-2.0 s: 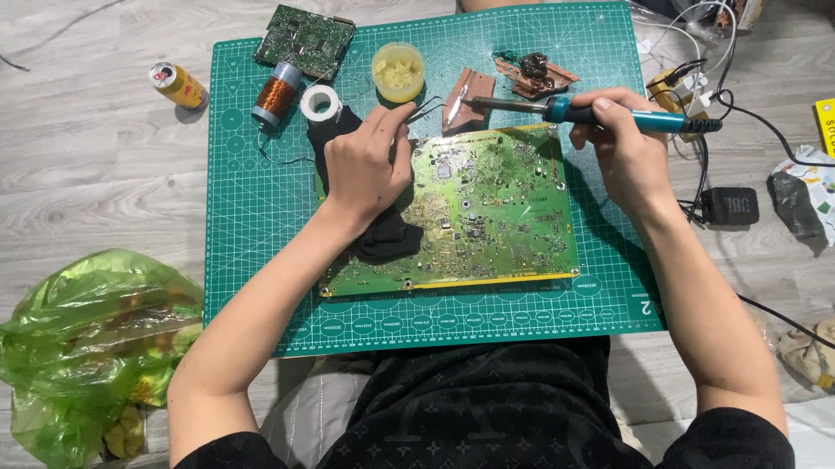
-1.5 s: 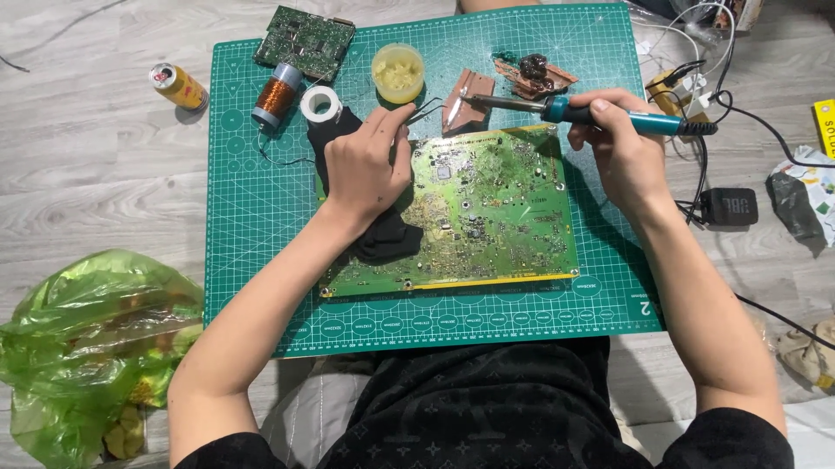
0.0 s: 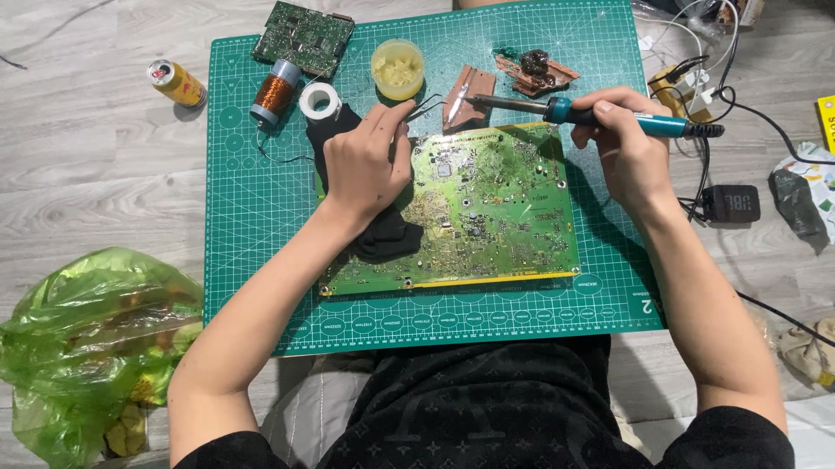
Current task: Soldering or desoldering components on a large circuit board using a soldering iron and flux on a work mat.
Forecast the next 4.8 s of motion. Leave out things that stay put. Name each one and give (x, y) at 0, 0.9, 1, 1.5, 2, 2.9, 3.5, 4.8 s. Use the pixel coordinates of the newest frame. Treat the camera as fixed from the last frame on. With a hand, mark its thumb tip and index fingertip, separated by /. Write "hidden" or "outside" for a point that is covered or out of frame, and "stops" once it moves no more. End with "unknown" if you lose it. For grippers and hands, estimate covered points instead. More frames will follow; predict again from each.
right hand: (598, 102)/(577, 101) (597, 106)/(574, 103) (596, 107)/(575, 104) (597, 105)/(576, 103) (595, 106)/(574, 106) (598, 108)/(575, 106) (588, 111)/(569, 107) (566, 119)/(567, 110)

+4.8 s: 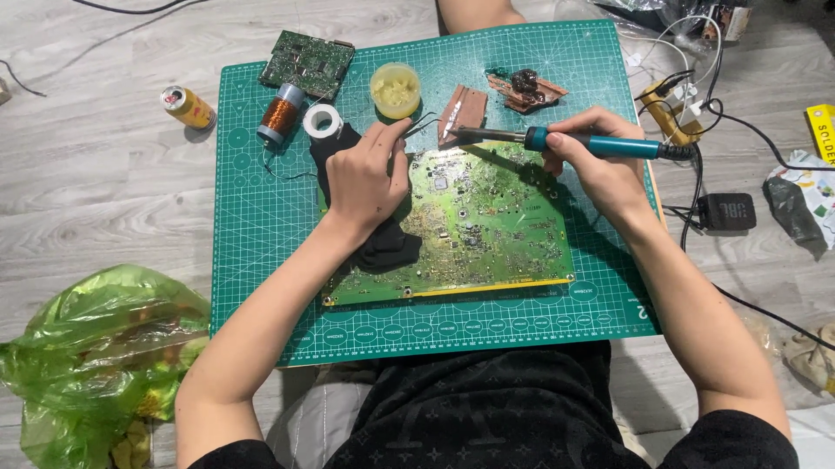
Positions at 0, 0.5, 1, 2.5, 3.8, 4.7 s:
teal soldering iron: (568, 142) (567, 141) (582, 134) (588, 127) (569, 128) (574, 124)
curved metal tweezers: (411, 128) (413, 126) (355, 91) (354, 91) (421, 112) (420, 115)
left hand: (395, 139)/(409, 122) (394, 135)/(410, 116) (329, 113)/(344, 88) (335, 100)/(351, 84) (394, 116)/(418, 105) (395, 114)/(416, 107)
right hand: (550, 136)/(551, 128) (550, 137)/(551, 128) (570, 132)/(576, 123) (577, 125)/(581, 115) (556, 128)/(563, 113) (560, 122)/(566, 112)

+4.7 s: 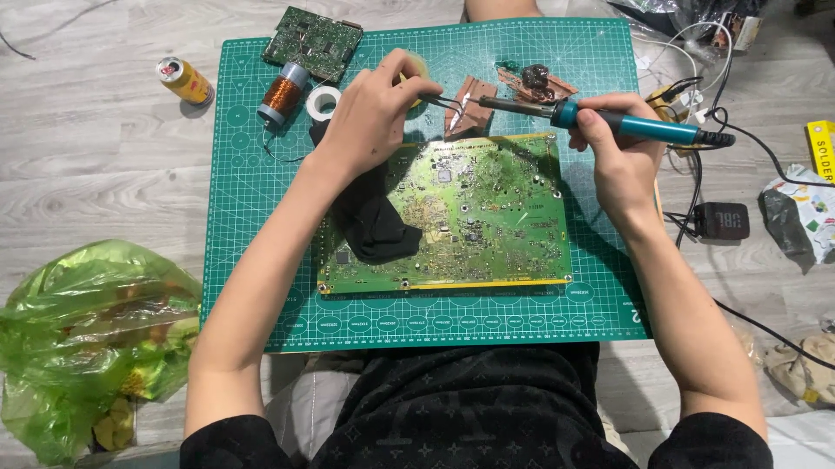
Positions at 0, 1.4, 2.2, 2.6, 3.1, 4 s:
teal soldering iron: (594, 119) (592, 119) (587, 125) (584, 129) (582, 136) (587, 126)
curved metal tweezers: (434, 99) (400, 96) stops
left hand: (408, 96)/(432, 90) (374, 113)/(390, 93) stops
right hand: (579, 116)/(586, 105) (584, 113)/(585, 107) (577, 122)/(579, 114) (573, 126)/(577, 118) (569, 133)/(576, 124) (573, 124)/(579, 116)

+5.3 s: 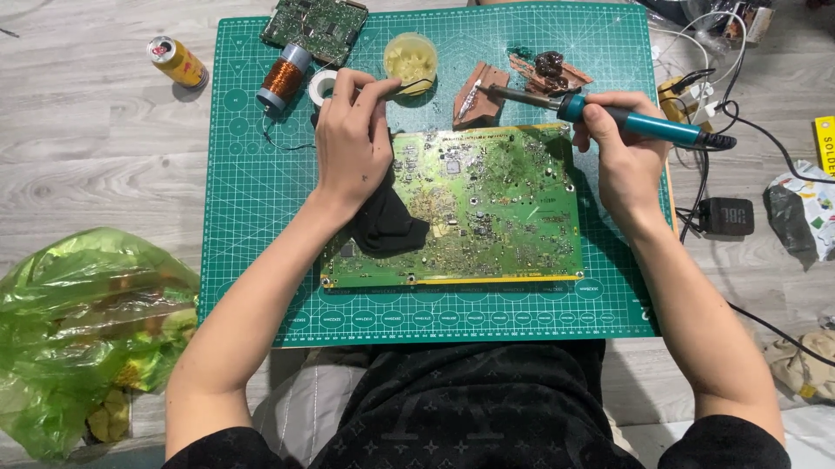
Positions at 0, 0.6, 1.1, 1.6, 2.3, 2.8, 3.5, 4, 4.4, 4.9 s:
teal soldering iron: (598, 115) (605, 109) (608, 109) (614, 108) (614, 107) (623, 106) (603, 109) stops
curved metal tweezers: (404, 86) (377, 64) (384, 51) (388, 49) (389, 55) (439, 61) (450, 70) (449, 67) (450, 67) (430, 72)
left hand: (379, 106)/(396, 83) (359, 82)/(374, 59) (354, 65)/(368, 52) (354, 61)/(373, 45) (364, 58)/(387, 50) (410, 61)/(438, 57) (419, 59)/(446, 63) (419, 57)/(444, 58) (420, 54)/(447, 57) (397, 75)/(427, 59)
right hand: (587, 111)/(593, 101) (596, 106)/(603, 98) (598, 106)/(603, 97) (605, 104)/(610, 93) (606, 102)/(611, 93) (622, 98)/(624, 92) (591, 105)/(597, 95) stops

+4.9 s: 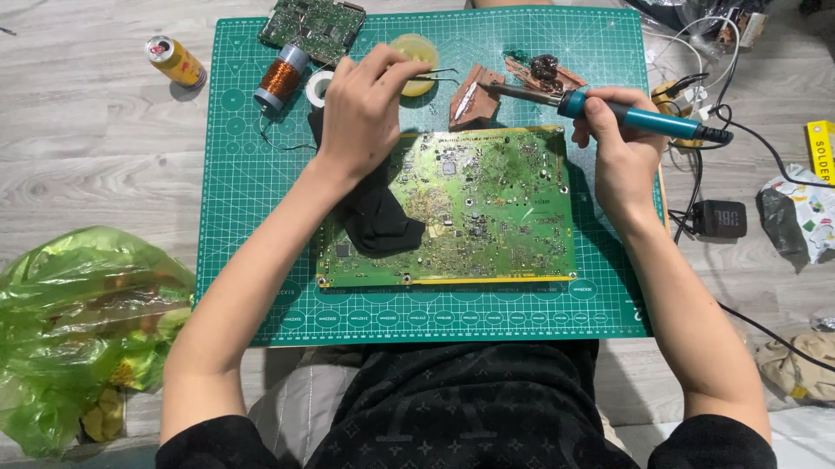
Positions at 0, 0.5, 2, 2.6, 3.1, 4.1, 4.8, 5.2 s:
curved metal tweezers: (428, 74) (418, 81) (381, 67) (384, 90) (380, 74) (457, 69) (458, 74) (460, 75)
tub of yellow flux: (414, 63) (414, 63) (409, 91) (411, 97) (430, 100) stops
left hand: (395, 77)/(425, 61) (385, 95)/(409, 72) (358, 70)/(371, 57) (361, 90)/(376, 80) (356, 72)/(383, 64) (414, 57)/(451, 62) (425, 55)/(452, 64) (438, 55)/(453, 64)

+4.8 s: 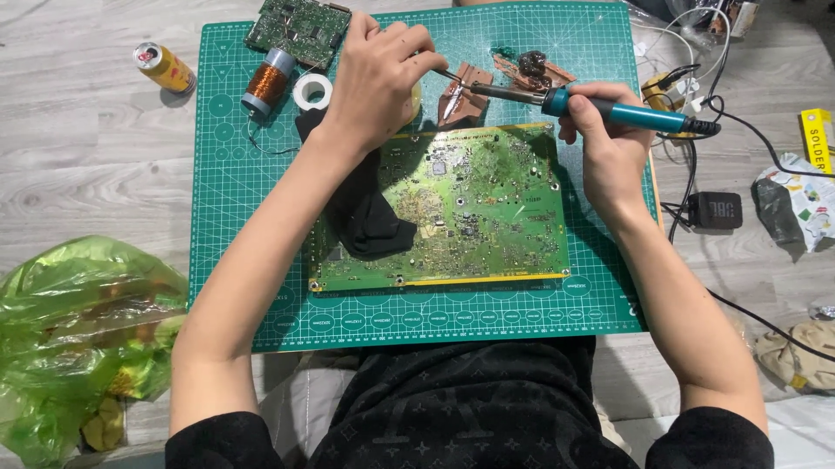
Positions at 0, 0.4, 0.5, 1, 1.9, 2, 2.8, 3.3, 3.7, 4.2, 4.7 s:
curved metal tweezers: (444, 73) (445, 74) (446, 73) (443, 74) (436, 59) (430, 62) (414, 138) (420, 141) (420, 136) (415, 114) (415, 113)
left hand: (410, 54)/(437, 63) (422, 54)/(438, 63) (422, 54)/(439, 63) (418, 53)/(438, 61) (403, 51)/(432, 46) (391, 60)/(424, 50) (395, 131)/(423, 127) (401, 129)/(424, 124) (402, 123)/(425, 118) (389, 121)/(417, 113) (390, 120)/(416, 109)

